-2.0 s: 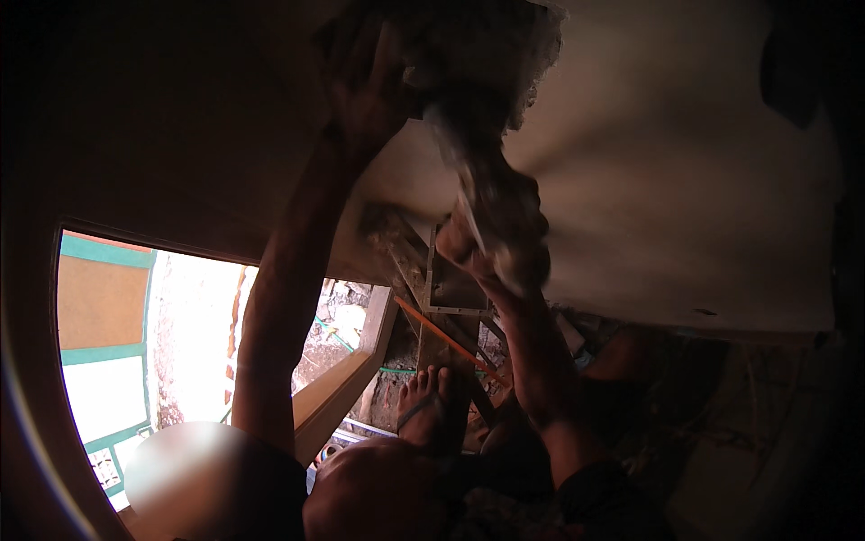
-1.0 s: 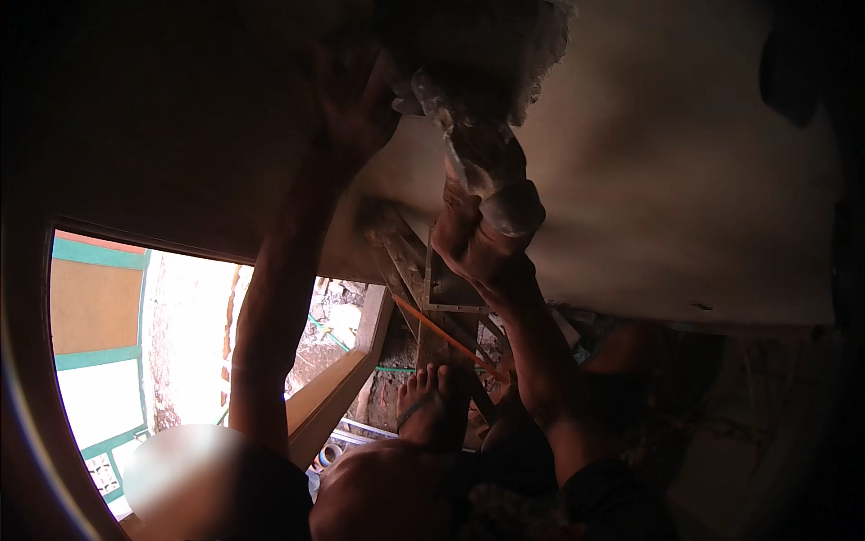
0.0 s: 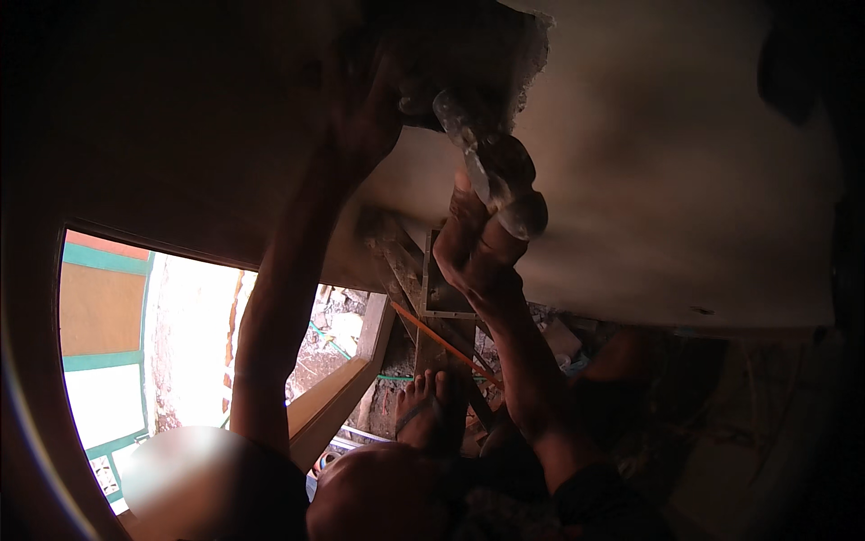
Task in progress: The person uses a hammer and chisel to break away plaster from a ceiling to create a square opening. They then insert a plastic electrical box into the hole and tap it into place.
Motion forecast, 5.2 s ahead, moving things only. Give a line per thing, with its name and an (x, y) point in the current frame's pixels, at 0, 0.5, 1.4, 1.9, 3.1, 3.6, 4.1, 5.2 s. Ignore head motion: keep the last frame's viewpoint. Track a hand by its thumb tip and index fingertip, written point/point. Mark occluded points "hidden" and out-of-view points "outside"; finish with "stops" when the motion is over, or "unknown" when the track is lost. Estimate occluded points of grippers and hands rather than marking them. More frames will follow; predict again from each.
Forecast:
ball-peen hammer with wooden handle: (497, 173) (530, 168) (517, 213) (487, 154) (638, 249) (619, 241) (503, 253) (627, 194)
steel chisel: (412, 99) (442, 94) (416, 87) (375, 72) (498, 74) (499, 62) (503, 61) (567, 67)
left hand: (401, 74)/(404, 40) (428, 73)/(427, 31) (397, 62)/(405, 32) (374, 59)/(379, 32) (513, 76)/(521, 52) (519, 61)/(513, 35) (520, 67)/(515, 36) (576, 75)/(550, 30)
right hand: (460, 184)/(469, 150) (489, 183)/(489, 190) (453, 196)/(458, 177) (458, 177)/(467, 150) (599, 272)/(602, 292) (592, 266)/(596, 269) (508, 235)/(525, 217) (605, 244)/(618, 211)

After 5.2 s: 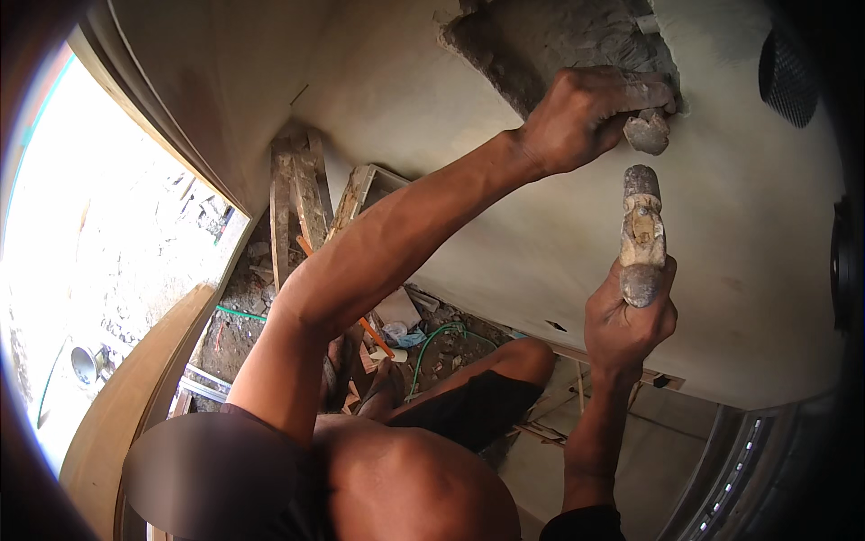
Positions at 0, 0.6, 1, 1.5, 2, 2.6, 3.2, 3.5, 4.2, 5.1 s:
ball-peen hammer with wooden handle: (642, 238) (634, 184) (644, 243) (642, 209) (653, 196) (622, 269) (604, 230) (610, 190) (581, 287) (607, 175)
steel chisel: (647, 127) (648, 114) (645, 126) (646, 113) (647, 117) (609, 93) (609, 90) (604, 105) (542, 94) (551, 55)
left hand: (643, 134)/(665, 102) (622, 111)/(652, 89) (632, 119)/(660, 104) (627, 113)/(656, 100) (626, 116)/(662, 96) (610, 99)/(645, 89) (620, 114)/(645, 88) (607, 118)/(638, 94) (595, 100)/(603, 95) (579, 86)/(592, 79)
right hand: (601, 263)/(634, 247) (627, 215)/(632, 205) (603, 253)/(635, 239) (619, 231)/(640, 213) (624, 217)/(638, 206) (590, 287)/(601, 276) (600, 206)/(625, 224) (591, 205)/(614, 219) (563, 306)/(568, 310) (602, 186)/(637, 170)

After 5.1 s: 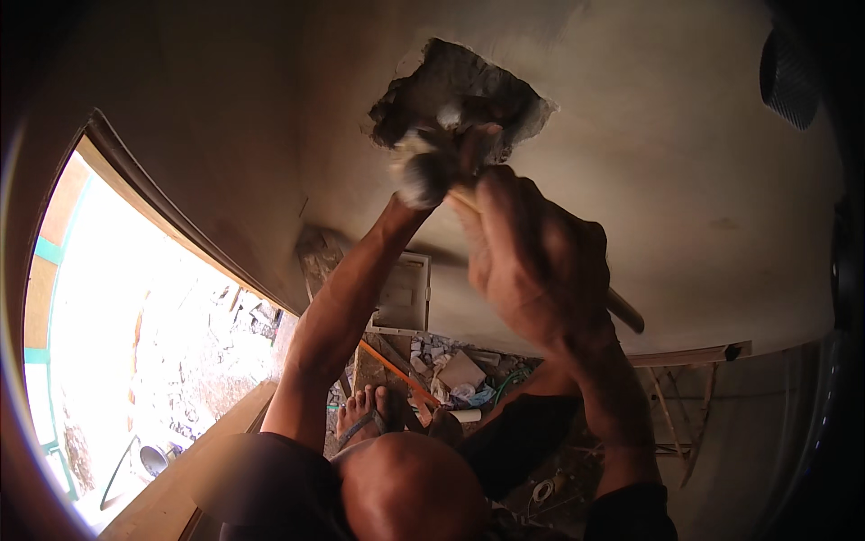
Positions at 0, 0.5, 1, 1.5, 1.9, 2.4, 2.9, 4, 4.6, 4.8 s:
ball-peen hammer with wooden handle: (466, 203) (464, 238) (501, 229) (517, 238) (512, 241) (486, 222) (534, 254) (412, 262) (444, 183) (451, 185)
steel chisel: (449, 119) (463, 139) (474, 139) (481, 164) (439, 143) (466, 141) (463, 185) (322, 248) (339, 254) (339, 259)
left hand: (480, 131)/(488, 120) (489, 144)/(501, 123) (503, 168)/(503, 137) (494, 161)/(502, 139) (477, 146)/(482, 133) (497, 163)/(496, 142) (461, 182)/(472, 164) (345, 249)/(349, 246) (349, 260)/(357, 264) (348, 253)/(354, 248)
right hand: (470, 211)/(487, 188) (480, 226)/(494, 187) (511, 237)/(525, 234) (518, 240)/(532, 246) (513, 250)/(525, 246) (490, 220)/(507, 208) (520, 275)/(528, 272) (419, 279)/(415, 246) (436, 196)/(448, 154) (442, 203)/(456, 161)

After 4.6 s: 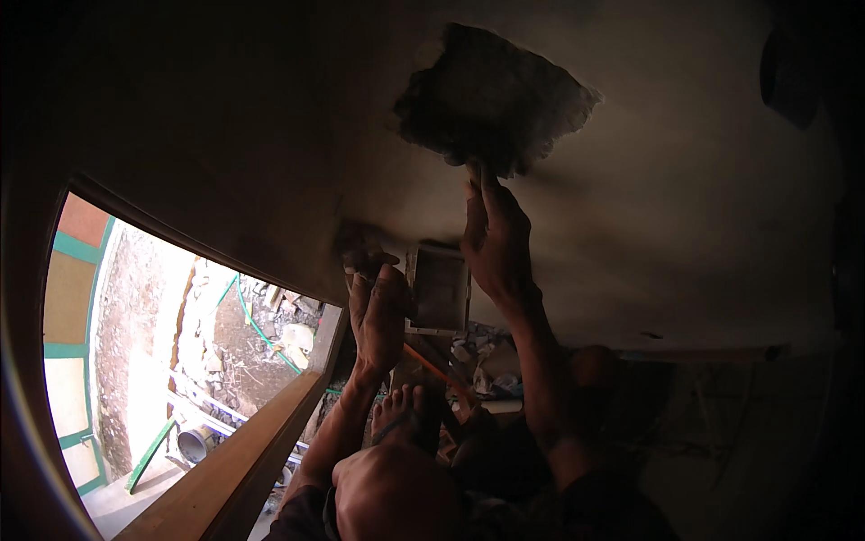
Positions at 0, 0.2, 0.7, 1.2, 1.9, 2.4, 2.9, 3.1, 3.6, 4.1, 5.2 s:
ball-peen hammer with wooden handle: (480, 183) (487, 184) (429, 188) (482, 166) (409, 171) (412, 172) (430, 181) (385, 265) (378, 352) (374, 363) (361, 370)
steel chisel: (370, 260) (371, 266) (376, 277) (371, 289) (370, 288) (371, 294) (355, 289) (340, 275) (315, 322) (302, 336) (284, 349)
left hand: (381, 266)/(390, 269) (379, 259)/(387, 253) (387, 279)/(388, 270) (385, 286)/(388, 283) (386, 292)/(388, 290) (387, 296)/(388, 295) (374, 274)/(384, 278) (366, 258)/(371, 264) (348, 301)/(343, 290) (337, 311)/(322, 292) (318, 321)/(302, 299)
right hand: (472, 196)/(484, 151) (479, 204)/(492, 158) (440, 207)/(449, 160) (469, 185)/(477, 149) (431, 193)/(435, 152) (426, 192)/(433, 144) (426, 211)/(431, 178) (388, 292)/(386, 273) (430, 160)/(432, 117) (428, 129)/(418, 105) (412, 148)/(421, 134)

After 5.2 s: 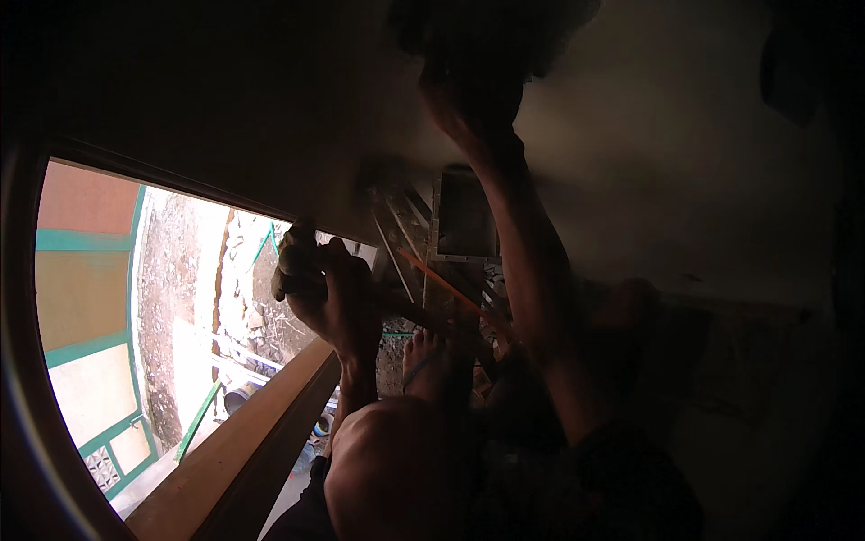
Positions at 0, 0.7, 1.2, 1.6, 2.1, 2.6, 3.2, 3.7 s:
ball-peen hammer with wooden handle: (378, 298) (377, 311) (380, 318) (386, 309) stops
steel chisel: (297, 281) (292, 290) (298, 289) (310, 283) (315, 282) (314, 277) (309, 278) (318, 277)
grey plastic electrical box: (465, 216) (472, 216) (485, 245) (485, 149) (495, 21) (507, 20) (501, 17) (499, 14)
left hand: (330, 248)/(314, 228) (328, 255)/(315, 234) (341, 249)/(328, 233) (348, 250)/(336, 229) (349, 254)/(334, 230) (337, 250)/(333, 232) (340, 255)/(326, 234) (347, 251)/(337, 232)
right hand: (413, 64)/(422, 50) (455, 231)/(485, 182) (522, 253)/(474, 236) (463, 216)/(576, 123) (419, 56)/(536, 21) (416, 55)/(547, 29) (423, 51)/(540, 27) (419, 47)/(528, 20)

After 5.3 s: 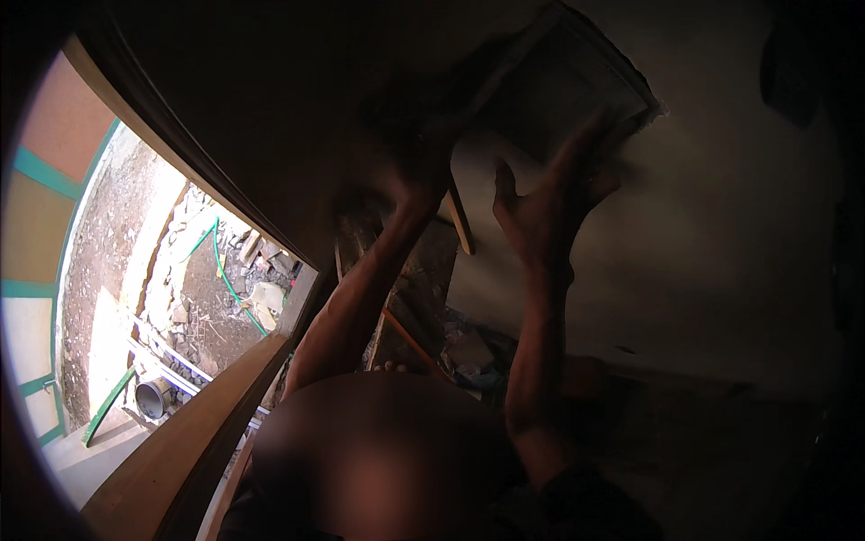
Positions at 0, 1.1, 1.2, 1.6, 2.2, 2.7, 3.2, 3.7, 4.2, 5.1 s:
ball-peen hammer with wooden handle: (439, 169) (474, 173) (474, 175) (479, 175) (476, 165) (475, 174) (483, 177) (489, 183) stops
grey plastic electrical box: (565, 88) (558, 84) (558, 84) (560, 84) (559, 81) (557, 79) (555, 83) (553, 79) (538, 77) (545, 79)
left hand: (449, 131)/(438, 120) (470, 103)/(392, 95) (470, 103)/(392, 96) (476, 105)/(398, 102) (473, 111)/(382, 113) (471, 116)/(382, 112) (483, 122)/(394, 123) (484, 121)/(390, 123) (476, 128)/(392, 126) (479, 121)/(393, 121)
right hand: (512, 159)/(605, 112) (554, 150)/(617, 105) (555, 149)/(616, 104) (564, 163)/(586, 111) (559, 154)/(601, 113) (582, 128)/(629, 97) (626, 60)/(633, 66) (634, 72)/(628, 68) (618, 74)/(620, 70) (637, 85)/(627, 74)

